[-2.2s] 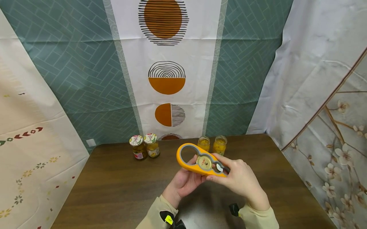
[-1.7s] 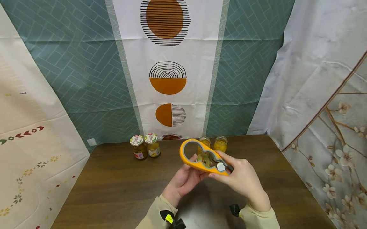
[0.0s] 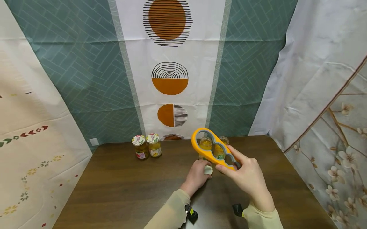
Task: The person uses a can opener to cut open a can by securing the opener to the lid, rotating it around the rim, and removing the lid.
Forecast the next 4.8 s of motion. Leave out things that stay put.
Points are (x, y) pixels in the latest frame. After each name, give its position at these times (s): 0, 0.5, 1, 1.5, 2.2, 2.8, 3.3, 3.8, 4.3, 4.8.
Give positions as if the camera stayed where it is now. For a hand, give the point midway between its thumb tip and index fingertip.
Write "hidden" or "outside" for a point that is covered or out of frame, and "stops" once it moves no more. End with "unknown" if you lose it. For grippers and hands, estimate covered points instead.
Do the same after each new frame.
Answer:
short glass jar of yellow fruit: (155, 149) (155, 149) (155, 149) (155, 149) (155, 149) (155, 149) (155, 149) (157, 148) (161, 150) (163, 150)
white lid with green and red print: (153, 138) (153, 138) (153, 138) (153, 138) (153, 138) (153, 138) (153, 138) (155, 138) (160, 144) (162, 144)
left hand: (210, 172) (210, 172) (210, 173) (210, 172) (168, 151) (153, 148) (155, 148) (156, 145) (161, 149) (165, 150)

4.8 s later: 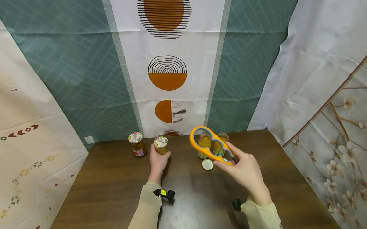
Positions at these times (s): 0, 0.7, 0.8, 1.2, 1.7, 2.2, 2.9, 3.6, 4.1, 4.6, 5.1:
orange and gray jar opener: (213, 146) (201, 152) (201, 153) (200, 157) (196, 158) (198, 158) (198, 159) (200, 163) (199, 165) (201, 165) (207, 161)
short glass jar of yellow fruit: (162, 148) (192, 162) (195, 165) (196, 168) (194, 168) (196, 169) (197, 170) (199, 176) (199, 179) (200, 179) (202, 176)
white lid with green and red print: (161, 142) (192, 153) (197, 154) (198, 159) (198, 159) (201, 160) (203, 161) (203, 165) (203, 167) (205, 167) (210, 163)
left hand: (163, 147) (195, 161) (198, 163) (199, 168) (198, 167) (201, 167) (203, 168) (205, 174) (207, 177) (206, 181) (207, 177)
right hand: (217, 153) (206, 158) (206, 159) (206, 160) (205, 159) (203, 160) (203, 164) (205, 170) (205, 171) (206, 170) (211, 167)

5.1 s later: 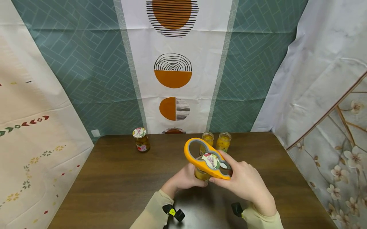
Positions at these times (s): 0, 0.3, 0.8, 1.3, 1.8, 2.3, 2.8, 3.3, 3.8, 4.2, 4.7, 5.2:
orange and gray jar opener: (208, 159) (211, 157) (218, 156) (230, 156) (240, 155) (241, 154) (241, 155) (240, 155) (240, 156) (240, 155) (224, 160) (217, 166)
short glass jar of yellow fruit: (202, 173) (204, 172) (208, 170) (216, 171) (228, 170) (230, 170) stops
white lid with green and red print: (211, 161) (213, 159) (221, 158) (232, 158) (242, 157) (243, 157) (243, 157) (243, 157) (242, 158) (242, 158) (227, 162) (221, 168)
left hand: (207, 174) (209, 173) (212, 170) (219, 171) (229, 172) (231, 169) (233, 167) (234, 167) (233, 166) (230, 165) (215, 157) (217, 161)
right hand: (212, 165) (215, 165) (222, 163) (234, 163) (242, 162) (245, 162) (245, 162) (245, 162) (244, 163) (244, 162) (228, 167) (222, 172)

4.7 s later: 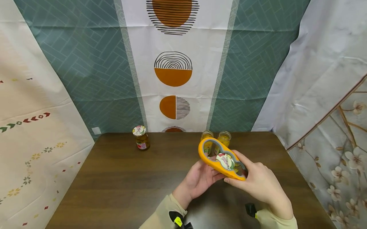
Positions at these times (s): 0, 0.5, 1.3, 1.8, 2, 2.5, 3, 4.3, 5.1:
orange and gray jar opener: (222, 159) (216, 165) (216, 167) (217, 164) (225, 158) (235, 153) (237, 152) (233, 154) (237, 154)
white lid with green and red print: (226, 162) (220, 167) (219, 169) (213, 165) (213, 166) (226, 174) (233, 194) stops
left hand: (214, 156) (216, 160) (218, 161) (212, 156) (212, 155) (229, 173) (238, 195) (239, 201) (238, 201)
right hand: (227, 166) (220, 171) (220, 174) (223, 169) (228, 164) (238, 160) (240, 159) (238, 161) (241, 161)

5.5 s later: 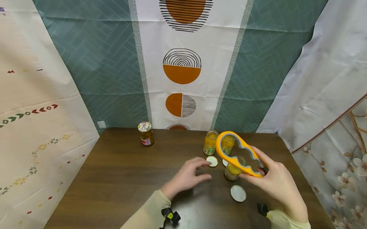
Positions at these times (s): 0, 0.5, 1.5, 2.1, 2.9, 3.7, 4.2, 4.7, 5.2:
orange and gray jar opener: (240, 155) (212, 151) (208, 151) (197, 150) (185, 159) (184, 158) (187, 160) (194, 171) (199, 166)
glass jar of brown fruit with red label: (146, 137) (146, 137) (145, 135) (169, 156) (184, 171) (183, 170) (186, 172) (193, 183) (196, 182)
white lid with colorful fruit print: (144, 127) (144, 127) (144, 128) (169, 147) (189, 160) (188, 159) (191, 161) (197, 171) (203, 167)
left hand: (210, 170) (138, 131) (148, 133) (174, 152) (191, 168) (190, 166) (193, 169) (200, 182) (203, 181)
right hand: (243, 163) (216, 159) (212, 158) (201, 158) (196, 158) (188, 162) (193, 164) (202, 173) (207, 170)

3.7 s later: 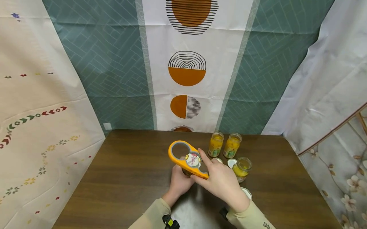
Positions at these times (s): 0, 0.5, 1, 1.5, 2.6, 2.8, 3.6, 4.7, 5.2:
orange and gray jar opener: (189, 160) (193, 161) (199, 172) (205, 167) (235, 152) (236, 152) (236, 153) (221, 163) (221, 164)
glass jar of brown fruit with red label: (188, 171) (191, 173) (199, 185) (202, 183) (221, 168) (221, 168) (222, 168) hidden hidden
white lid with colorful fruit print: (193, 160) (197, 162) (203, 173) (209, 168) (239, 154) (239, 154) (239, 154) (226, 163) (226, 165)
left hand: (195, 167) (198, 170) (206, 183) (209, 183) (225, 168) (224, 167) (222, 166) (220, 158) (221, 160)
right hand: (194, 163) (199, 165) (207, 175) (212, 171) (239, 159) (240, 159) (240, 159) (230, 167) (227, 169)

